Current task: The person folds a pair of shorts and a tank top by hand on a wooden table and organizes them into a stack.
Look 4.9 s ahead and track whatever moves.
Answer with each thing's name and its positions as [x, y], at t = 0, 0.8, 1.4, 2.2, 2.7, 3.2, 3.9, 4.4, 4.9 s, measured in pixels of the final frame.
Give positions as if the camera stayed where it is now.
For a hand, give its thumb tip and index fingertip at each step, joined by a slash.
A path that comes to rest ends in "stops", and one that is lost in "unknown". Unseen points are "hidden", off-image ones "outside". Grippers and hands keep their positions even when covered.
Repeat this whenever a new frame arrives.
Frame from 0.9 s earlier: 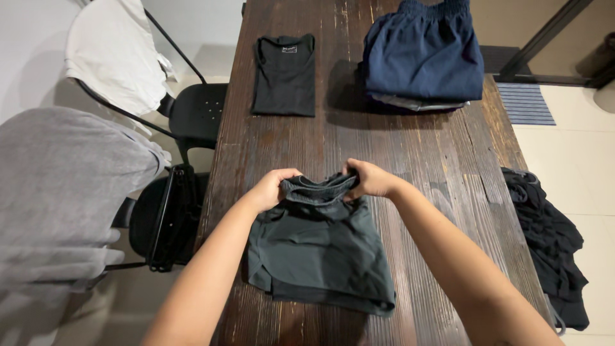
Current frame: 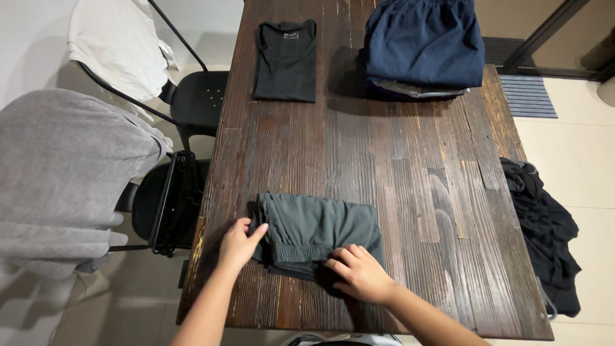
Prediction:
dark green shorts: [317, 235] [317, 241] [341, 223] [377, 234] [381, 247] [381, 254] [381, 234] [387, 184] [419, 76]
left hand: [265, 226]/[248, 219] [288, 228]/[279, 225] [311, 212]/[303, 195] [390, 189]/[400, 184] [339, 242]/[323, 234] [370, 246]/[336, 234] [356, 219]/[361, 205] [379, 151]/[383, 151] [399, 62]/[407, 45]
right hand: [338, 285]/[328, 263] [365, 240]/[384, 231] [382, 217]/[382, 214] [407, 239]/[409, 235] [402, 223]/[402, 193] [395, 215]/[386, 186] [402, 224]/[395, 194] [409, 191]/[412, 170] [458, 76]/[455, 57]

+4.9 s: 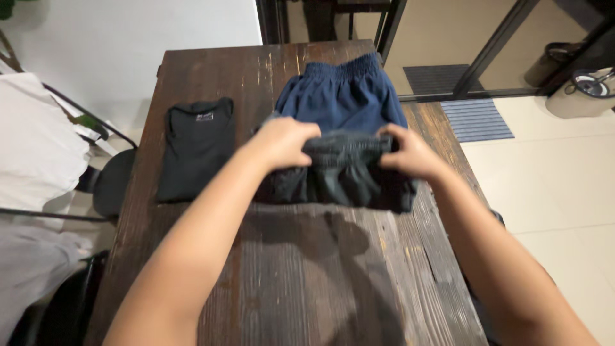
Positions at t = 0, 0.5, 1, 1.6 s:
dark green shorts: [336, 171] [333, 123] [334, 129] [329, 129]
left hand: [307, 161]/[313, 141] [307, 114]/[306, 79] [312, 111]/[307, 80] [321, 118]/[317, 93]
right hand: [382, 163]/[376, 140] [365, 108]/[376, 79] [385, 124]/[391, 106] [336, 151]/[343, 124]

